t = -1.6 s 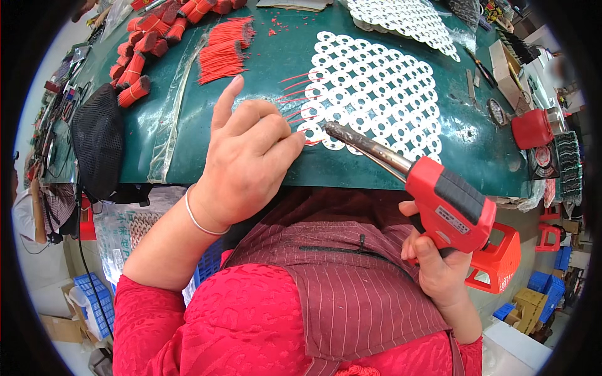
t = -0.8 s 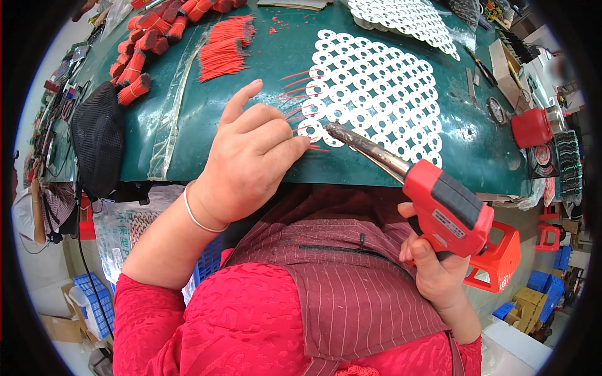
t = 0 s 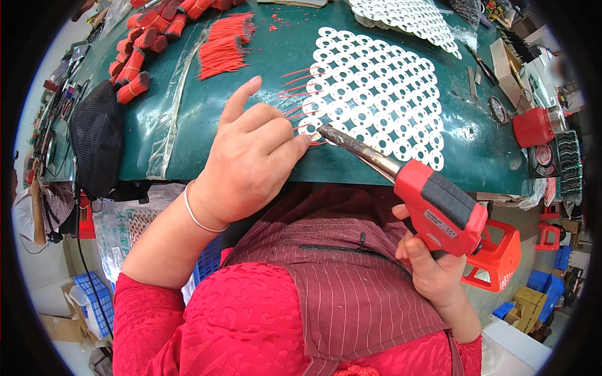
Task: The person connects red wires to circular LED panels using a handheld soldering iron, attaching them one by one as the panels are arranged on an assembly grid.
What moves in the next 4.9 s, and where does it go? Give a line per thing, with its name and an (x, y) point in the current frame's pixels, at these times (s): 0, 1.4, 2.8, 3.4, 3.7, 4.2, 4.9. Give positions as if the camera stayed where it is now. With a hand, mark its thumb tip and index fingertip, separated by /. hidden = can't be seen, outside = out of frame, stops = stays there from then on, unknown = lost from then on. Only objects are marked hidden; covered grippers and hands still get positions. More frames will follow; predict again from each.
red soldering gun: (423, 194) (449, 192) (442, 203) (435, 206) (443, 206) (445, 204) (445, 196)
small bunch of red wires: (314, 144) (294, 145) (341, 147) (341, 147) (341, 147) (340, 143) (328, 135)
left hand: (296, 147)/(303, 143) (273, 148)/(278, 145) (320, 145)/(329, 143) (321, 144)/(329, 142) (322, 145)/(329, 142) (321, 142)/(331, 136) (308, 132)/(318, 131)
right hand: (402, 247)/(414, 201) (424, 237)/(439, 190) (422, 248)/(433, 208) (414, 247)/(420, 222) (420, 251)/(433, 211) (424, 250)/(435, 206) (422, 242)/(433, 203)

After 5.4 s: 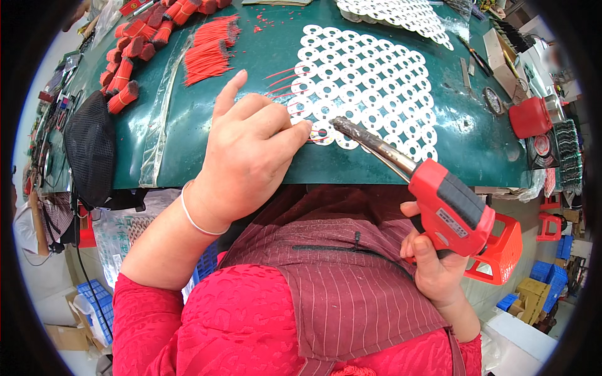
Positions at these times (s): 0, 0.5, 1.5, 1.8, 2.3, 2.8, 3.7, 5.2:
red soldering gun: (435, 193) (437, 192) (428, 194) (425, 192) (435, 192) (443, 189) (434, 183) (437, 176)
small bunch of red wires: (313, 137) (313, 140) (315, 140) (315, 140) (316, 138) (326, 126) (325, 122) (322, 114)
left hand: (293, 132)/(308, 129) (292, 132)/(309, 131) (297, 134)/(306, 133) (298, 133)/(307, 133) (298, 136)/(306, 133) (303, 123)/(314, 119) (306, 121)/(318, 118) (305, 108)/(313, 107)
right hand: (412, 241)/(425, 198) (416, 240)/(427, 194) (409, 241)/(421, 197) (405, 242)/(415, 206) (411, 240)/(422, 199) (423, 235)/(430, 195) (415, 228)/(427, 186) (413, 223)/(429, 182)

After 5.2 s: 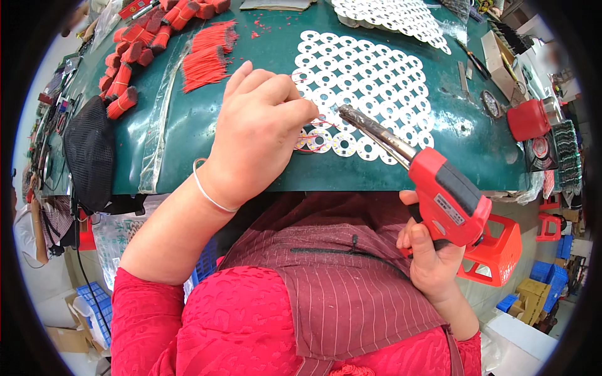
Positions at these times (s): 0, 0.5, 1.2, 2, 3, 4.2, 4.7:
red soldering gun: (434, 182) (424, 177) (417, 177) (427, 178) (436, 168) (421, 164) (426, 166)
small bunch of red wires: (319, 121) (316, 121) (314, 123) (315, 122) (319, 105) stops
left hand: (302, 116)/(310, 114) (302, 116)/(307, 118) (300, 116)/(307, 119) (301, 116)/(306, 118) (307, 102)/(317, 99) (307, 108)/(320, 103) (307, 110)/(320, 103)
right hand: (409, 229)/(425, 189) (402, 225)/(417, 185) (394, 227)/(403, 199) (401, 225)/(416, 184) (417, 211)/(426, 174) (401, 211)/(406, 188) (403, 210)/(412, 182)

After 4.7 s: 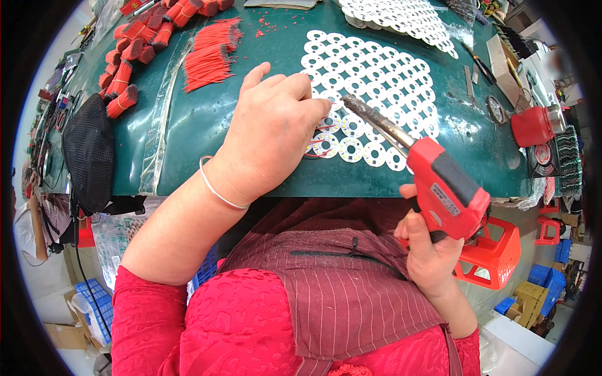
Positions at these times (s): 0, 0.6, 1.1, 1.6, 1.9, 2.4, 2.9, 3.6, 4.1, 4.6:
red soldering gun: (432, 173) (450, 173) (485, 129) (481, 122) (479, 123) (481, 123) (482, 123) (480, 122) (486, 126) (486, 127)
small bunch of red wires: hidden hidden hidden (209, 69) (218, 67) (218, 67) (221, 70) hidden hidden hidden
left hand: (313, 113)/(327, 106) (313, 114)/(324, 109) (226, 44)/(235, 36) (201, 92)/(206, 76) (205, 84)/(206, 81) (206, 80)/(206, 81) (206, 78)/(213, 71) (230, 80)/(231, 82) (235, 82)/(233, 86) (242, 88)/(242, 88)
right hand: (408, 217)/(417, 188) (429, 213)/(438, 179) (481, 159)/(475, 142) (483, 153)/(470, 132) (481, 153)/(470, 132) (484, 151)/(470, 129) (488, 154)/(471, 129) (487, 153)/(470, 128) (492, 159)/(473, 130) (493, 160)/(473, 130)

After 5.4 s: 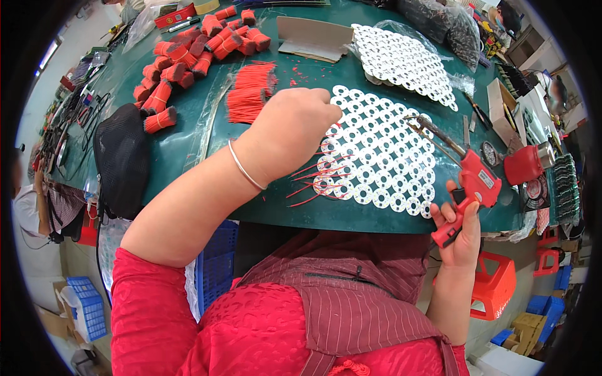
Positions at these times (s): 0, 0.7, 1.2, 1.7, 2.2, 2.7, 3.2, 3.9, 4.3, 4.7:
red soldering gun: (474, 173) (474, 173) (453, 179) (513, 165) (431, 177) (425, 178) (435, 176) (445, 187) (440, 189) (436, 187)
small bunch of red wires: (337, 125) (356, 133) (349, 141) (349, 142) (348, 141) (349, 142) (348, 142) (355, 141) (353, 145) (352, 146)
left hand: (319, 124)/(329, 120) (337, 134)/(346, 129) (332, 141)/(342, 137) (331, 141)/(340, 137) (332, 142)/(340, 137) (331, 142)/(339, 137) (331, 140)/(340, 136) (340, 140)/(348, 138) stops
right hand: (480, 203)/(463, 177) (479, 204)/(462, 179) (448, 210)/(441, 193) (486, 205)/(498, 177) (415, 218)/(422, 196) (414, 215)/(416, 205) (419, 213)/(422, 197) (432, 222)/(436, 195) (427, 225)/(432, 198) (424, 224)/(422, 211)

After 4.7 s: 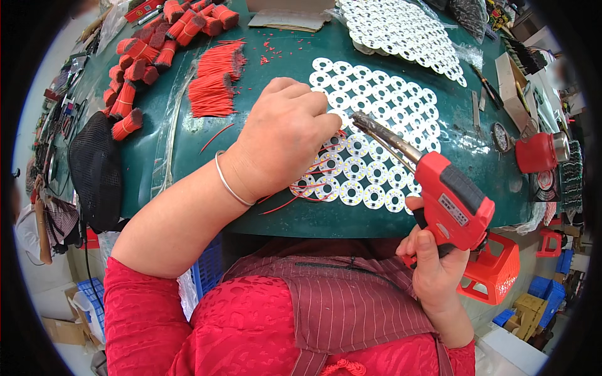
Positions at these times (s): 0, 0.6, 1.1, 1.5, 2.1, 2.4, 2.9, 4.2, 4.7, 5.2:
red soldering gun: (441, 186) (435, 186) (433, 187) (442, 191) (449, 207) (438, 203) (433, 198) (437, 201) (465, 208) (461, 194)
small bunch of red wires: (339, 133) (340, 133) (340, 133) (339, 131) (335, 141) (327, 144) (327, 143) (328, 144) (341, 124) (355, 124)
left hand: (324, 130)/(332, 126) (325, 132)/(332, 126) (324, 129)/(332, 126) (323, 126)/(331, 123) (320, 134)/(323, 137) (316, 135)/(318, 138) (316, 136)/(319, 137) (315, 137)/(318, 136) (324, 117)/(329, 118) (345, 116)/(348, 120)
right hand: (424, 231)/(423, 213) (416, 229)/(420, 207) (411, 233)/(418, 210) (421, 235)/(421, 221) (427, 248)/(429, 226) (419, 246)/(420, 231) (416, 244)/(414, 235) (416, 245)/(418, 231) (441, 248)/(452, 212) (443, 237)/(449, 200)

